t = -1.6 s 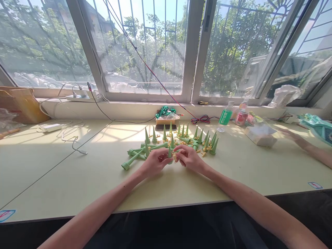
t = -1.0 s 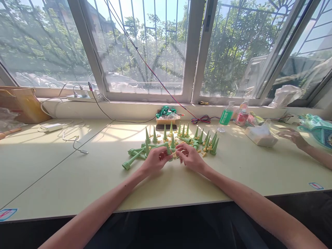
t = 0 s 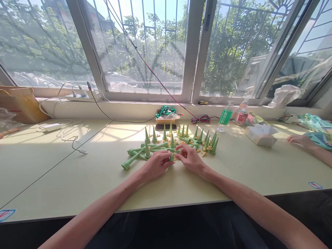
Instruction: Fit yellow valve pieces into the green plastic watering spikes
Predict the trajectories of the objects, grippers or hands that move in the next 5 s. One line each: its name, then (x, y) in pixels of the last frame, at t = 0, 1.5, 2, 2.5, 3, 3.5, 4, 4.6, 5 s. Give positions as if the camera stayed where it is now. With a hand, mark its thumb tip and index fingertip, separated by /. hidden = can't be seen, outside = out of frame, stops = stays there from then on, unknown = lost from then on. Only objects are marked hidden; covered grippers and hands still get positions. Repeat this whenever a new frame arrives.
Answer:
left hand: (174, 161)/(168, 166) (172, 154)/(173, 159) (174, 157)/(173, 160) (174, 160)/(172, 162) (174, 153)/(173, 156) (174, 156)/(173, 158) (175, 160)/(174, 161) (174, 160)/(174, 161) (175, 156)/(176, 157)

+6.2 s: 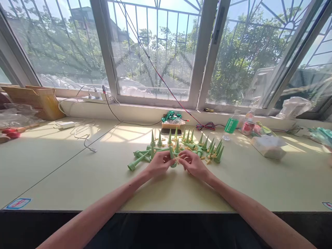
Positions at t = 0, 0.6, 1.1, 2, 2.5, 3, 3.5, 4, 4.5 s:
green plastic watering spike: (172, 157) (173, 160) (175, 162) (173, 159) (177, 163) (177, 164) (173, 158) (173, 157) (173, 160)
left hand: (178, 159)/(176, 162) (178, 162)/(176, 164) (177, 167)/(175, 170) (179, 161)/(179, 163) (180, 167)/(173, 171) (180, 168)/(177, 171) (179, 161)/(177, 163) (180, 161)/(178, 162) (178, 163)/(175, 165)

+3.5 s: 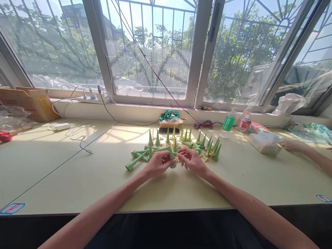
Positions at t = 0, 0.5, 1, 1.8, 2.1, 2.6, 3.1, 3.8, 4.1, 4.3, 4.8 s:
left hand: (177, 161)/(175, 162) (178, 160)/(177, 161) (176, 162)/(173, 164) (177, 167)/(176, 170) (178, 161)/(176, 163) (177, 158)/(177, 161) (180, 164)/(177, 166) (178, 158)/(176, 160) (178, 159)/(175, 161) (178, 161)/(176, 163) (177, 167)/(176, 169)

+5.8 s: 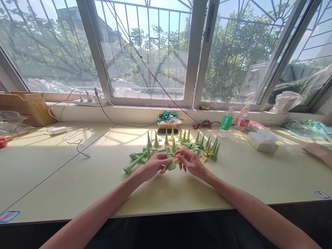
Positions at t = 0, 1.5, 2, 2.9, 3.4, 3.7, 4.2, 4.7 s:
green plastic watering spike: (170, 160) (169, 158) (171, 162) (170, 158) (171, 161) (172, 161) (174, 162) (176, 165)
left hand: (174, 160)/(173, 164) (176, 159)/(174, 162) (177, 164)/(174, 167) (176, 159)/(175, 162) (176, 161)/(173, 166) (175, 165)/(172, 168) (176, 167)/(169, 171) (174, 168)/(178, 166)

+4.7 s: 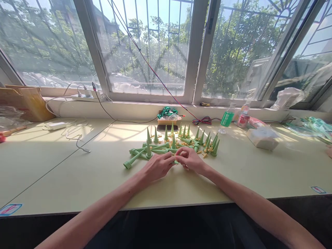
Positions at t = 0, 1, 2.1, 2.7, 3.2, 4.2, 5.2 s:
green plastic watering spike: (175, 160) (170, 155) (175, 160) (170, 155) stops
left hand: (174, 163)/(177, 162) (176, 155)/(175, 159) (175, 165)/(178, 164) (176, 156)/(174, 159) (178, 158)/(173, 162) (176, 162)/(168, 166) (177, 160)/(172, 163)
right hand: (174, 156)/(177, 158) (176, 155)/(176, 151) (175, 158)/(180, 158) (175, 155)/(176, 153) (175, 157)/(175, 155) stops

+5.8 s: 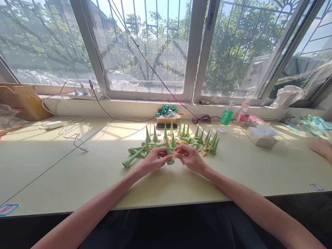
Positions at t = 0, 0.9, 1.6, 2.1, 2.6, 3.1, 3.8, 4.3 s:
left hand: (176, 156)/(173, 159) (176, 161)/(173, 164) (174, 153)/(174, 157) (175, 158)/(171, 161) (174, 155)/(174, 153) (174, 151)/(171, 160) (171, 155)/(175, 153) (170, 146)/(170, 157)
right hand: (175, 154)/(175, 153) (173, 153)/(176, 157) (175, 153)/(175, 156) (174, 154)/(179, 161) (175, 150)/(179, 157) (178, 148)/(179, 153) (177, 150)/(180, 157) (178, 147)/(180, 152)

